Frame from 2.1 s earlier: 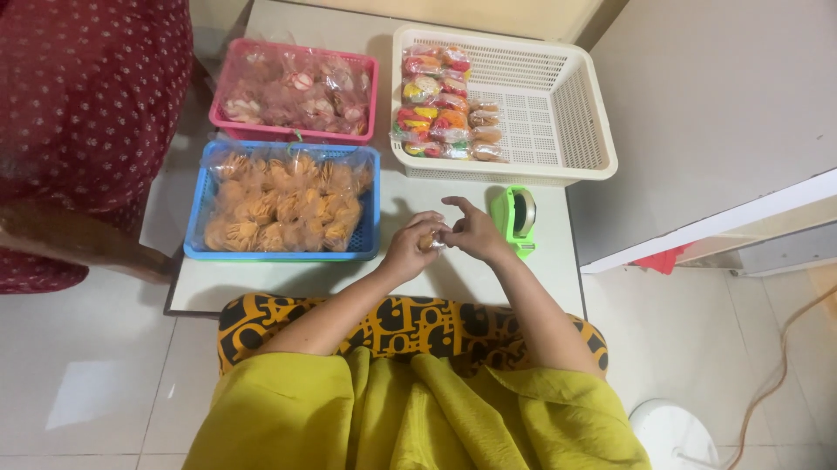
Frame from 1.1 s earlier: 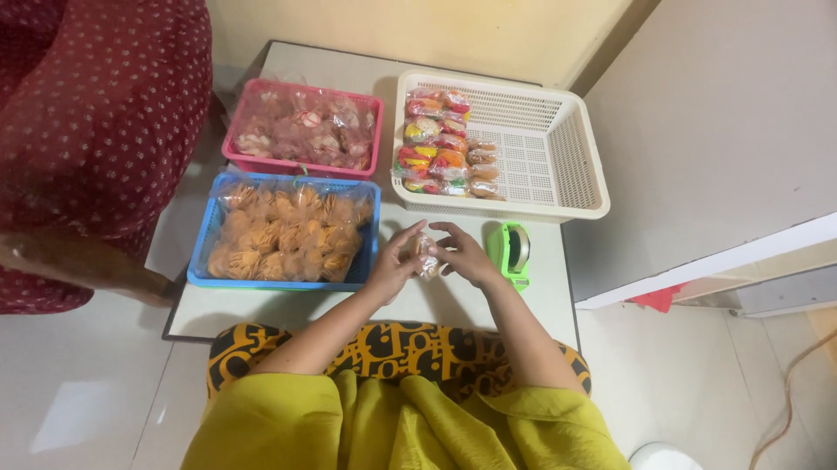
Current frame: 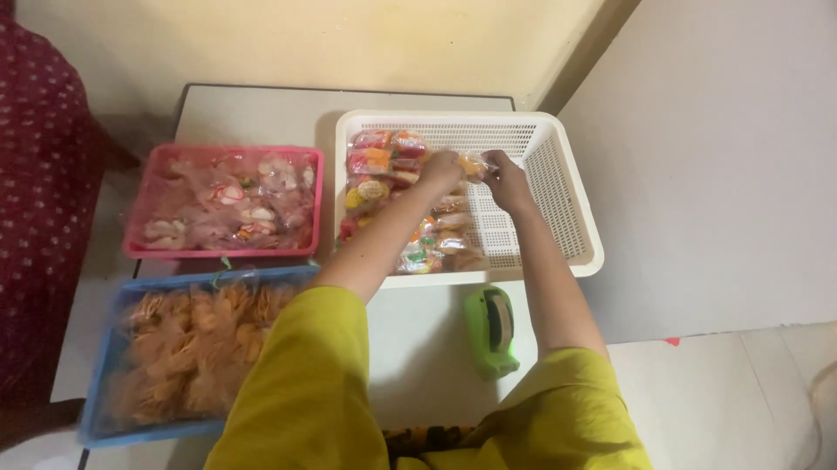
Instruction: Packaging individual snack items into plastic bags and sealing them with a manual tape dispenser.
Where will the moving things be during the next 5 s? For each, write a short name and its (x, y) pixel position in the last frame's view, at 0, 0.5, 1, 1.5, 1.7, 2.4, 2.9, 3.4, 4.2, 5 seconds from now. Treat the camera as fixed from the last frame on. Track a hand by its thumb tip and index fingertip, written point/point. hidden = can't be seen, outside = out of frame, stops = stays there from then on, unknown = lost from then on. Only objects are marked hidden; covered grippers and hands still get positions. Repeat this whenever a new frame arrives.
clear bag of orange-brown crackers: (473, 167) (463, 180) (451, 194) (437, 210) stops
clear bag of orange-brown crackers: hidden hidden hidden hidden hidden hidden hidden (306, 340) (388, 380) (400, 347)
left hand: (469, 175)/(463, 159) (461, 160)/(458, 169) (462, 167)/(448, 167) (367, 278)/(372, 261) (351, 316)/(358, 301) (315, 342)/(309, 317) (289, 308)/(295, 311) (312, 312)/(312, 311) (394, 351)/(396, 352) (388, 336)/(393, 327)
right hand: (475, 172)/(483, 157) (462, 173)/(458, 165) (482, 186)/(481, 168) (459, 259)/(456, 243) (440, 288)/(438, 269) (429, 308)/(426, 285) (438, 304)/(437, 282) (441, 307)/(437, 285) (409, 361)/(391, 345) (424, 342)/(413, 323)

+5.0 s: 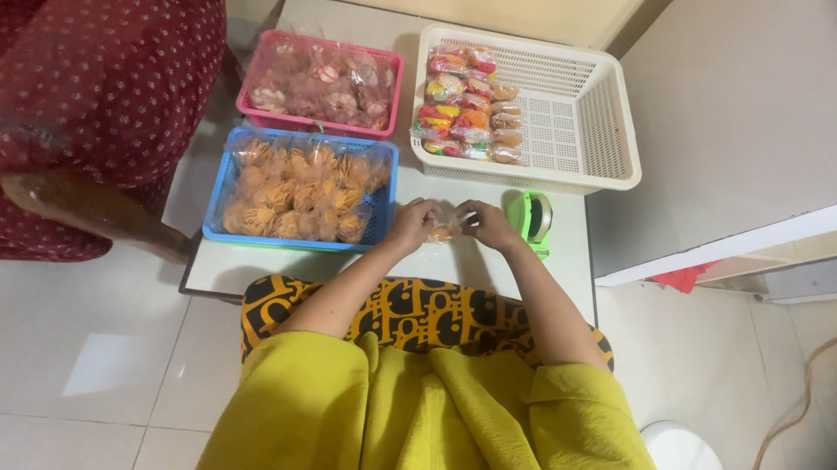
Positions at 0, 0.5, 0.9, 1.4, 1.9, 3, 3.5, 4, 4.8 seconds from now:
clear bag of orange-brown crackers: (442, 230) (442, 229) (445, 233) (449, 232) (452, 237) (452, 256) (451, 256) (448, 249) (449, 247)
left hand: (433, 221)/(438, 213) (436, 247)/(434, 212) (428, 232)/(432, 228) (434, 228)/(435, 225) (436, 231)/(438, 232) (433, 243)/(440, 250) (440, 244)/(435, 246) (438, 250)/(434, 245) (433, 250)/(431, 243)
right hand: (462, 233)/(456, 214) (461, 228)/(457, 218) (463, 229)/(461, 220) (468, 225)/(468, 220) (471, 224)/(469, 225) (469, 235)/(470, 232) (458, 247)/(460, 243) (456, 244)/(460, 241) (471, 237)/(472, 233)

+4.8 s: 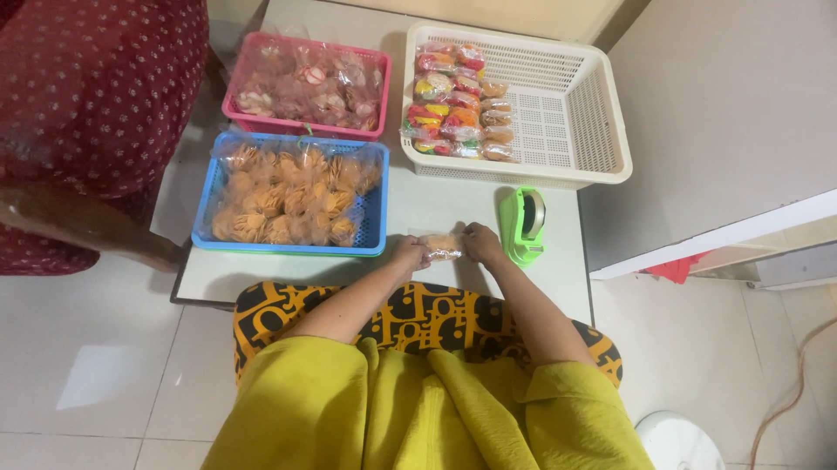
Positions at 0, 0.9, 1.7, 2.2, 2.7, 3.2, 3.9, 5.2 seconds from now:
left hand: (427, 251)/(424, 244) (431, 240)/(431, 233) (433, 242)/(431, 234) (437, 244)/(434, 237) (442, 246)/(439, 240) (438, 238)/(435, 236) (438, 241)/(437, 240) (437, 231)/(438, 226)
right hand: (464, 236)/(465, 232) (453, 222)/(447, 215) (452, 235)/(447, 226) (453, 231)/(453, 229) (450, 232)/(448, 234) (451, 247)/(451, 230) (443, 243)/(443, 237) (440, 242)/(440, 234)

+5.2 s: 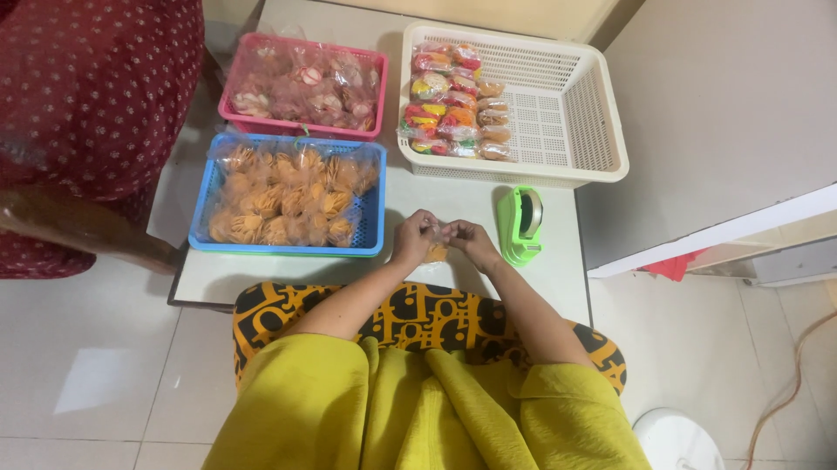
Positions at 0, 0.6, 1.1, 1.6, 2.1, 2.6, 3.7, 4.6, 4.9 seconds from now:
left hand: (435, 230)/(436, 225) (442, 246)/(439, 233) (441, 237)/(440, 234) (432, 241)/(435, 239) (440, 240)/(439, 230) (435, 239)/(437, 239) stops

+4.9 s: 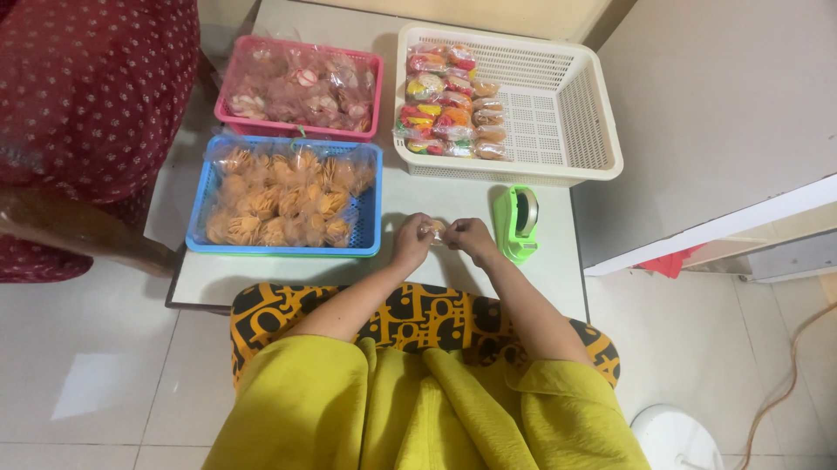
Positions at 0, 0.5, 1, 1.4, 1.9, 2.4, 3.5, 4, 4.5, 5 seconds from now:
left hand: (432, 234)/(432, 224) (437, 238)/(443, 229) (440, 240)/(446, 224) (439, 228)/(439, 224) (444, 230)/(441, 220) (444, 230)/(442, 214) (445, 235)/(444, 211) (437, 235)/(439, 213) (440, 239)/(443, 215) (442, 242)/(446, 218)
right hand: (442, 236)/(446, 238) (438, 245)/(439, 224) (438, 247)/(437, 233) (435, 236)/(438, 221) (439, 231)/(441, 217) (438, 227)/(441, 215) (444, 219)/(447, 214) (554, 213)/(557, 211) (527, 235)/(530, 239) (534, 235)/(531, 239)

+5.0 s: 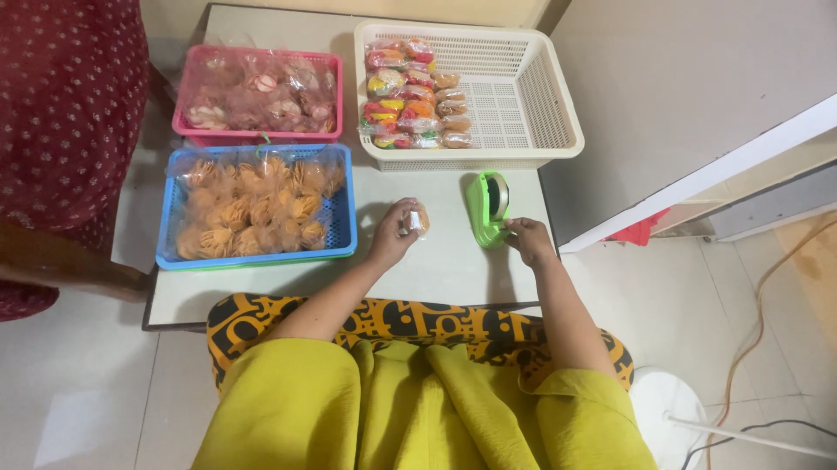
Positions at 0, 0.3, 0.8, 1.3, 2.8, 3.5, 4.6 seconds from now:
left hand: (417, 234)/(418, 210) (418, 233)/(420, 210) (419, 236)/(420, 211) (417, 236)/(419, 211) (413, 236)/(417, 211) (412, 240)/(416, 217) (409, 219)/(405, 188)
right hand: (506, 218)/(504, 222) (506, 227)/(506, 228) (503, 234)/(508, 239) (468, 258)/(470, 255) (418, 227)/(406, 186) (416, 228)/(415, 194) (410, 209)/(416, 196)

